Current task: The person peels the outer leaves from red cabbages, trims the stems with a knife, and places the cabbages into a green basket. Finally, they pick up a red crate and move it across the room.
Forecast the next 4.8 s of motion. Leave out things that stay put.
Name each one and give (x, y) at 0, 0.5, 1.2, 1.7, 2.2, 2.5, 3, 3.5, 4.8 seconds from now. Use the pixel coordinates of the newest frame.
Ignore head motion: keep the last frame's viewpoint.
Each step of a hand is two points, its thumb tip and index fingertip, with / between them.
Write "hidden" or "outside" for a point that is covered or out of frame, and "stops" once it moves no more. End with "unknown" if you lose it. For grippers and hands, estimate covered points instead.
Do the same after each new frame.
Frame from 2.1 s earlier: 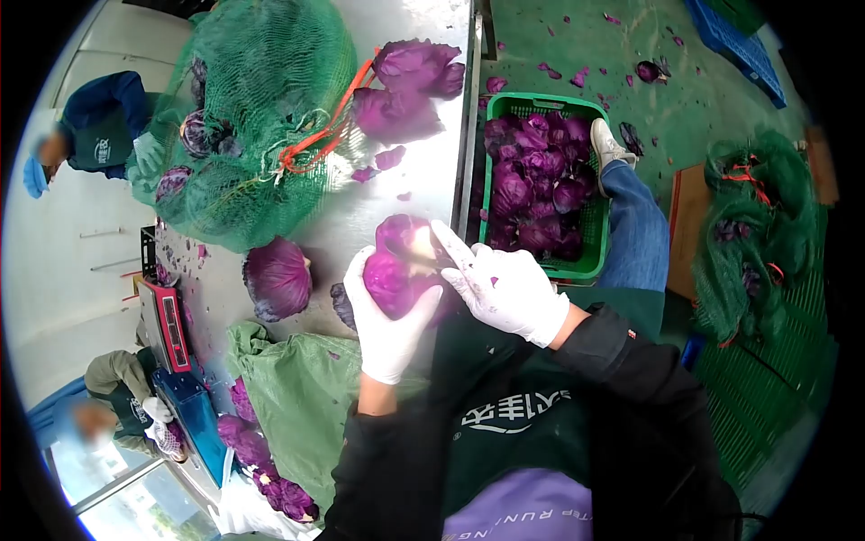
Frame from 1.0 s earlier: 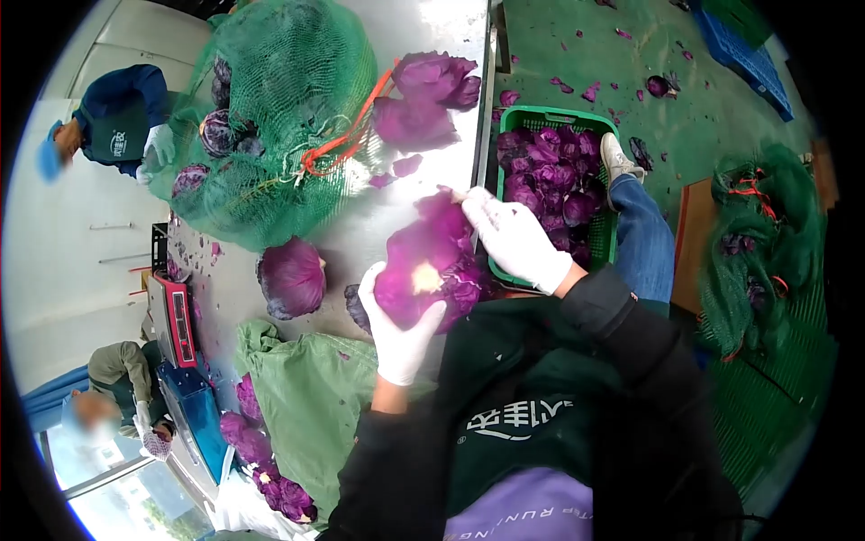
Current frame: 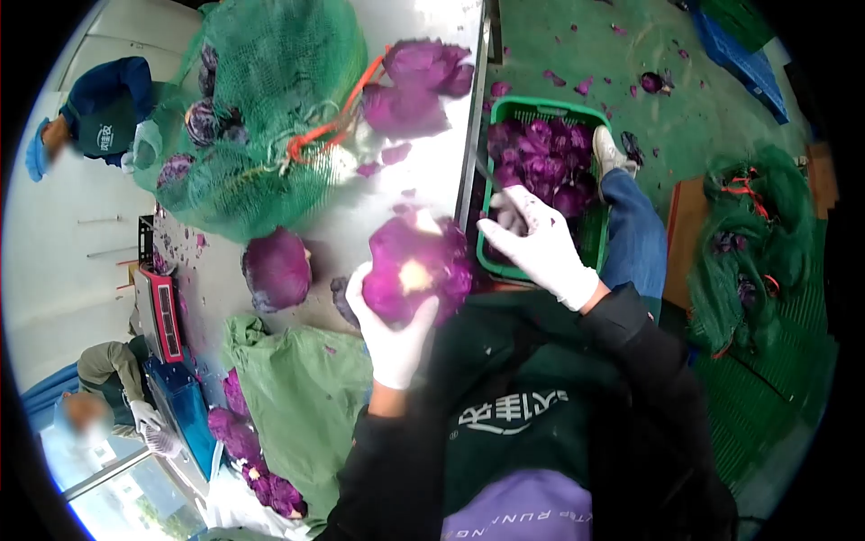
red cabbage: (409, 273) (406, 273) (385, 286) (324, 316) (224, 378) (150, 423) (208, 395) (174, 404) hidden
red cabbage with dark outer leaves: (204, 122) (204, 122) (204, 122) (204, 122) (204, 122) (204, 122) (204, 122) (204, 122) (228, 192)
knife with wooden handle: (496, 192) (508, 178) (410, 230) (554, 103) (464, 178) (493, 207) (486, 187) (380, 223) (559, 212)
peeled purple cabbage leaf: (457, 264) (457, 264) (436, 292) (495, 113) hidden hidden hidden hidden hidden
left hand: (435, 300)/(371, 263) (423, 298)/(364, 262) (426, 311)/(335, 264) (291, 334)/(307, 296) (238, 381)/(225, 323) (173, 386)/(152, 370) (224, 383)/(200, 384) (198, 173)/(200, 156) (232, 173)/(208, 171)
right hand: (483, 231)/(494, 215) (480, 234)/(493, 203) (424, 255)/(421, 231) (537, 141)/(560, 116) (467, 213)/(466, 200) (482, 218)/(481, 207) (491, 237)/(486, 206) (401, 253)/(397, 237) (540, 238)/(537, 229)

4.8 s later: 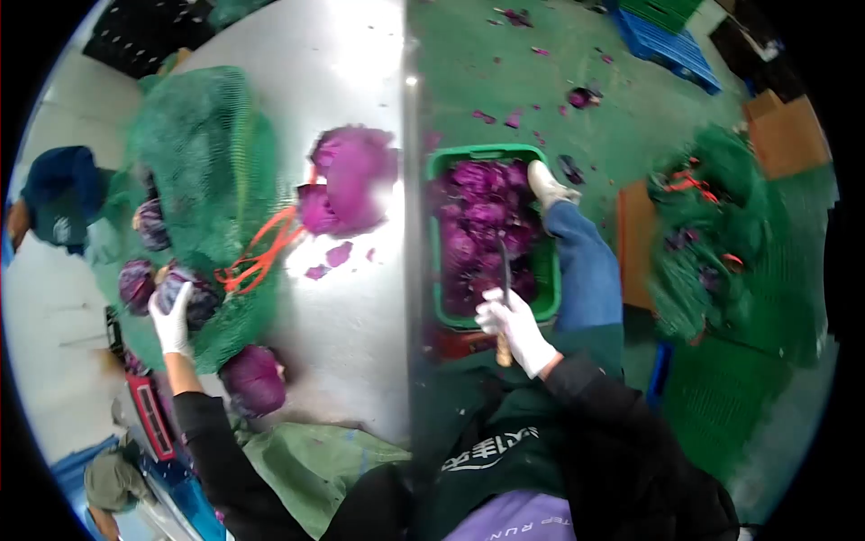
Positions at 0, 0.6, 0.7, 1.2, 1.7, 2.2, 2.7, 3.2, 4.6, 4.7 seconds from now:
red cabbage with dark outer leaves: (188, 296) (316, 332) (362, 344) (380, 320) (391, 305) (359, 352) (363, 343) (376, 351) (361, 364) (366, 367)
knife with wooden handle: (506, 275) (454, 299) (445, 308) (448, 337) (439, 304) (394, 295) (376, 334) (431, 221) (380, 315) (381, 317)
left hand: (189, 285)/(165, 280) (336, 395)/(261, 318) (381, 397)/(319, 315) (414, 354)/(347, 287) (424, 333)/(360, 274) (350, 395)/(304, 353) (354, 351)/(319, 316) (361, 371)/(324, 332) (366, 370)/(309, 332) (369, 378)/(315, 336)
right hand: (491, 303)/(487, 295) (459, 341)/(452, 314) (456, 353)/(448, 322) (461, 359)/(459, 335) (453, 328)/(450, 311) (421, 341)/(410, 322) (422, 349)/(402, 307) (439, 261)/(427, 241) (425, 350)/(402, 318) (425, 356)/(404, 325)

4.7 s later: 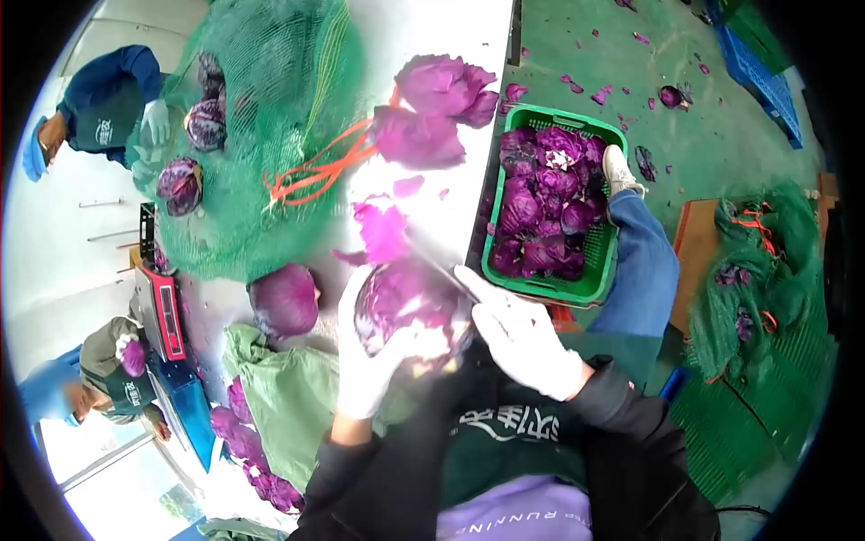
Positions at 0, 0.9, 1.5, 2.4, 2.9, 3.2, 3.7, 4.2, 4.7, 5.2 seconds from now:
red cabbage with dark outer leaves: (409, 314) (407, 329) (392, 326) (408, 319) (402, 335) (410, 340) (411, 346) (405, 343) (400, 332) (407, 337)
knife with wooden handle: (442, 268) (461, 306) (480, 219) (451, 297) (450, 321) (452, 328) (502, 251) (386, 316) (434, 227) (415, 296)
left hand: (414, 331)/(365, 272) (400, 338)/(352, 298) (361, 342)/(343, 300) (410, 313)/(365, 278) (409, 336)/(349, 323) (423, 336)/(352, 309) (429, 351)/(356, 330) (412, 362)/(374, 309) (388, 347)/(350, 296) (411, 373)/(382, 296)
right hand: (478, 320)/(465, 283) (469, 328)/(465, 284) (475, 265)/(477, 233) (464, 324)/(459, 299) (464, 340)/(467, 298) (461, 349)/(460, 300) (479, 272)/(485, 230) (433, 345)/(426, 301) (447, 268)/(451, 226) (445, 320)/(444, 291)

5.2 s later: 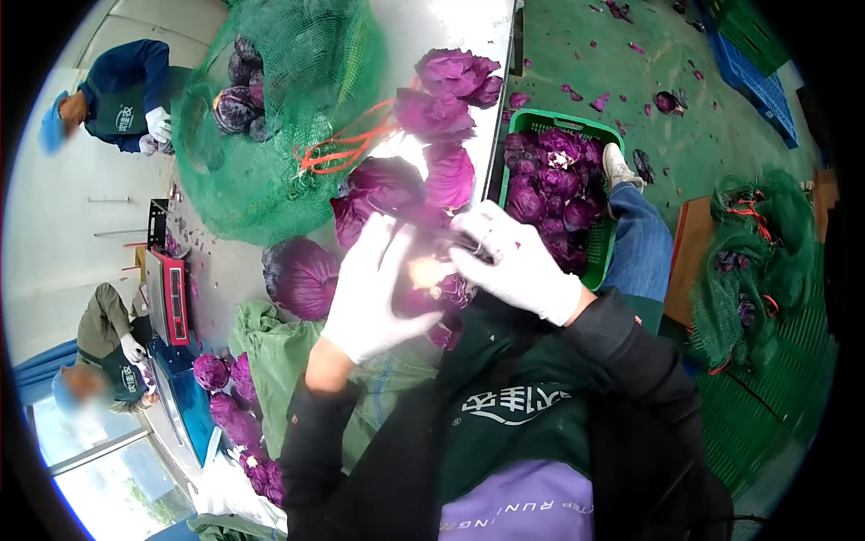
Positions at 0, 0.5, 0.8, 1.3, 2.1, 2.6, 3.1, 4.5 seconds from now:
red cabbage with dark outer leaves: (427, 270) (420, 265) (422, 272) (422, 268) (391, 245) (362, 261) (399, 245) (388, 294)
knife with wooden handle: (435, 231) (455, 226) (443, 231) (474, 223) (427, 212) (459, 171) (437, 216) (437, 254)
left hand: (429, 314)/(407, 224) (451, 302)/(370, 254) (453, 307)/(378, 257) (441, 308)/(365, 267) (399, 261)/(322, 219) (345, 273)/(321, 230) (334, 241)/(380, 206) (361, 312)/(365, 239)
right hand: (463, 254)/(461, 228) (457, 270)/(466, 226) (459, 276)/(459, 236) (454, 258)/(469, 205) (437, 263)/(438, 223) (486, 208)/(486, 185) (450, 252)/(446, 183) (409, 306)/(414, 231)

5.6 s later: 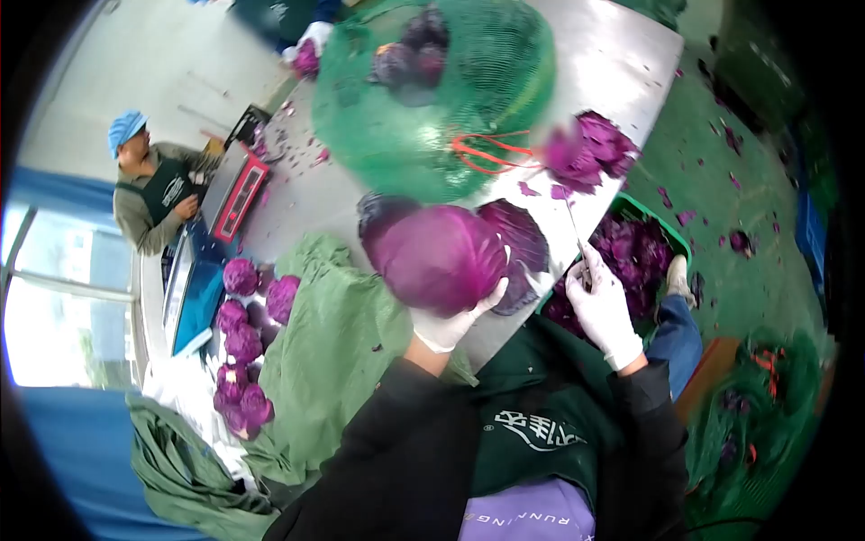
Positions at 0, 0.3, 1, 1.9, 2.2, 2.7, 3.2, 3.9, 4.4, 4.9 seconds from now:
red cabbage with dark outer leaves: (441, 258) (318, 274) (242, 297) hidden hidden hidden hidden hidden hidden hidden
knife with wooden handle: (578, 241) (447, 273) (426, 284) (427, 277) stops
left hand: (425, 253)/(469, 231) (267, 286)/(299, 253) (246, 283)/(217, 288) (570, 386)/(577, 366) (661, 425)/(673, 425) (720, 444)/(722, 434) (750, 467)/(753, 461) (694, 515)/(687, 511) outside outside
right hand: (570, 280)/(577, 250) (469, 317)/(443, 277) (445, 310)/(429, 284) (621, 272)/(588, 259) (694, 349)/(682, 351) (726, 437)/(731, 421) (745, 463)/(747, 449) (697, 536)/(697, 535) outside (516, 510)/(497, 509)

